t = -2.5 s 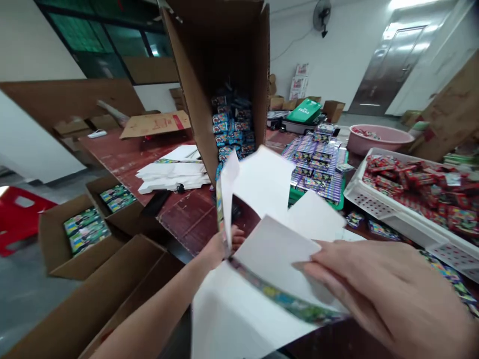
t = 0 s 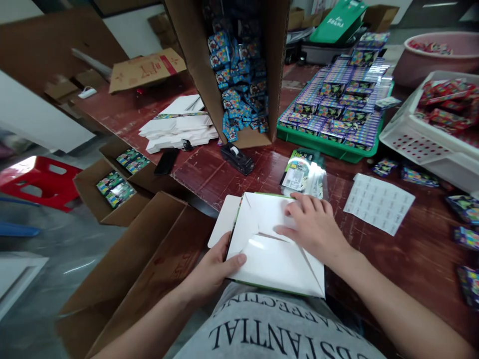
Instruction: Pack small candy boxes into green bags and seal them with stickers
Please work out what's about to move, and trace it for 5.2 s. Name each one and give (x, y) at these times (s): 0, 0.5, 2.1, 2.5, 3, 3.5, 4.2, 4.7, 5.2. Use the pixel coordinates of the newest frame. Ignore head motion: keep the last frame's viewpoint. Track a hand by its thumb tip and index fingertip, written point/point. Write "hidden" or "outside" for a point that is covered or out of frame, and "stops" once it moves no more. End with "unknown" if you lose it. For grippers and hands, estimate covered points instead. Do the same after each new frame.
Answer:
white folding display box: (275, 242) (256, 240) hidden (186, 169) stops
green printed bag: (299, 172) (299, 172) (299, 172) (302, 172) (306, 201) (309, 204) (298, 202) (304, 200) (312, 199)
left hand: (245, 257)/(244, 234) (205, 268)/(220, 217) unknown
right hand: (282, 227)/(289, 214) (275, 224)/(279, 194) (262, 194)/(270, 162) (305, 196)/(297, 191) (325, 183)/(322, 171) (323, 180)/(319, 173) (318, 189)/(321, 187) (331, 174)/(326, 170) (324, 182)/(322, 189)

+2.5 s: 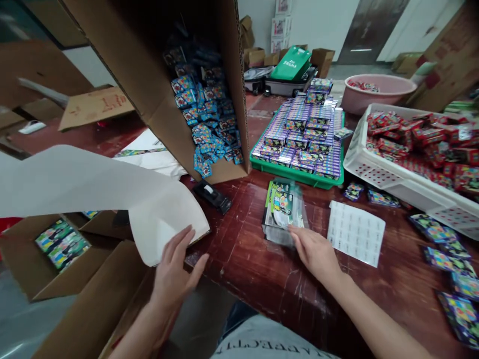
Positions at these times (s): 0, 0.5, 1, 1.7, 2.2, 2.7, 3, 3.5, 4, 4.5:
green printed bag: (283, 211) (292, 252) (295, 255) (283, 253) (290, 249) (298, 241) (298, 232) (296, 223) stops
bunch of blue candy boxes: hidden hidden hidden hidden hidden hidden hidden hidden (200, 157) (306, 209)
purple candy box: hidden hidden hidden hidden hidden hidden hidden hidden (306, 154) (376, 254)
left hand: (206, 252)/(203, 230) (307, 243)/(306, 244) (310, 236)/(309, 236) (301, 243)/(303, 248) (297, 244)/(298, 237) (287, 229)/(280, 220) (284, 217)/(280, 209) (223, 164)/(216, 156) (218, 160)/(219, 163) (311, 218)/(320, 210)
right hand: (290, 242)/(281, 236) (308, 231)/(302, 215) (305, 225)/(300, 216) (301, 238)/(304, 234) (312, 222)/(306, 214) (307, 224)/(305, 228) (301, 225)/(302, 229) (311, 187)/(315, 176) (305, 161)/(307, 148) (384, 266)/(360, 258)

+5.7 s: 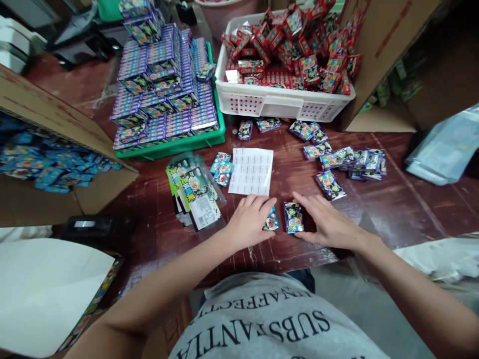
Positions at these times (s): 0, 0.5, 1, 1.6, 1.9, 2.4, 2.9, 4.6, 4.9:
green printed bag: (200, 197) (200, 197) (200, 197) (197, 205) (227, 226) (242, 232) (247, 226) hidden hidden
blue candy box: (271, 218) (272, 224) (269, 225) (266, 224) (277, 213) (274, 230) hidden hidden hidden
purple candy box: (294, 216) (300, 220) (286, 226) (288, 225) (291, 221) (286, 231) (290, 210) (324, 185) (324, 185)
left hand: (272, 234)/(278, 201) (271, 215)/(279, 204) (266, 238)/(270, 199) (197, 209)/(223, 208) (233, 241)/(241, 205) (250, 249)/(258, 215) (255, 240)/(261, 206) (301, 63)/(327, 64) (298, 80)/(326, 63)
right hand: (300, 233)/(295, 194) (305, 235)/(295, 199) (285, 245)/(281, 197) (279, 241)/(279, 204) (282, 230)/(293, 202) (292, 252)/(285, 212) (295, 228)/(300, 203) unknown

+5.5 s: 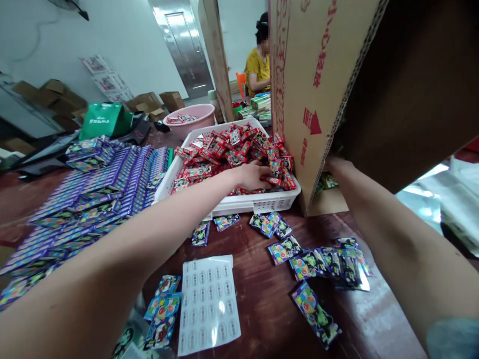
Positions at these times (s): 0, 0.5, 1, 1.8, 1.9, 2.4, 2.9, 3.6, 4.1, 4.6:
red candy box: (268, 177) (274, 188) outside outside outside outside outside outside outside hidden
red candy box: hidden (266, 190) (276, 273) stops
bunch of green candy boxes: hidden (346, 179) (394, 269) (408, 272) stops
left hand: (271, 188)/(273, 175) (266, 210)/(265, 204) outside outside outside outside outside outside outside outside

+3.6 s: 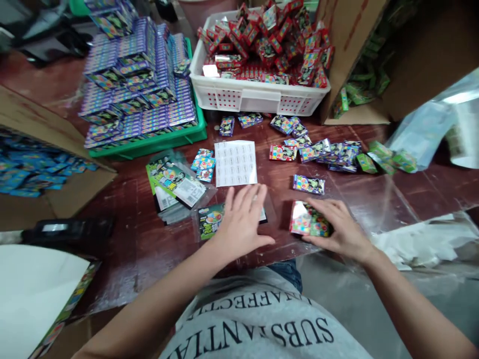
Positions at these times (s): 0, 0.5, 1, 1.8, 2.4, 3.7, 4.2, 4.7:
green printed bag: (228, 219) (230, 228) (229, 228) (230, 218) (222, 232) (209, 226) (208, 219) (208, 219)
white sticker sheet: (236, 163) (236, 163) (236, 163) (236, 163) (236, 163) (238, 170) (236, 173) (236, 175)
red candy box: (301, 218) (266, 228) hidden hidden hidden hidden hidden hidden
green candy box: (318, 222) (276, 228) (262, 223) (237, 188) hidden hidden hidden hidden
left hand: (273, 237)/(268, 190) (239, 244)/(243, 213) (237, 244)/(243, 212) (238, 219)/(217, 188) (208, 209)/(210, 199) (208, 195)/(207, 196) (217, 148)/(218, 141) (212, 140)/(217, 154)
right hand: (304, 233)/(305, 199) (271, 244)/(260, 212) (274, 237)/(259, 209) (247, 203)/(246, 181) (231, 202)/(233, 197) (213, 145)/(215, 142) (212, 145)/(219, 151) (219, 141)/(221, 144)

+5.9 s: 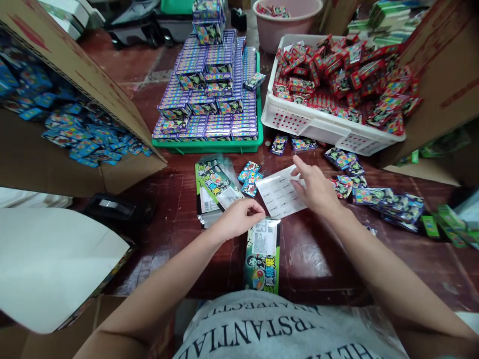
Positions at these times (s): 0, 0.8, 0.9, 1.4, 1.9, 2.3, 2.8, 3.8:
green printed bag: (263, 256) (261, 255) (260, 255) (259, 261) (236, 240) (269, 275) (265, 292) (273, 295)
white sticker sheet: (283, 191) (292, 190) stops
left hand: (266, 216)/(266, 215) (263, 225)/(264, 223) (264, 225)/(265, 223) (258, 230)/(260, 220) (220, 220)/(215, 200) (245, 263)/(239, 256) (252, 254)/(253, 247) (270, 257)/(270, 248)
right hand: (294, 182)/(292, 156) (277, 215)/(269, 190) (272, 220)/(261, 194) (269, 226)/(260, 199) (314, 228)/(334, 204) (286, 230)/(304, 205) (284, 251)/(297, 226) (302, 251)/(306, 217)

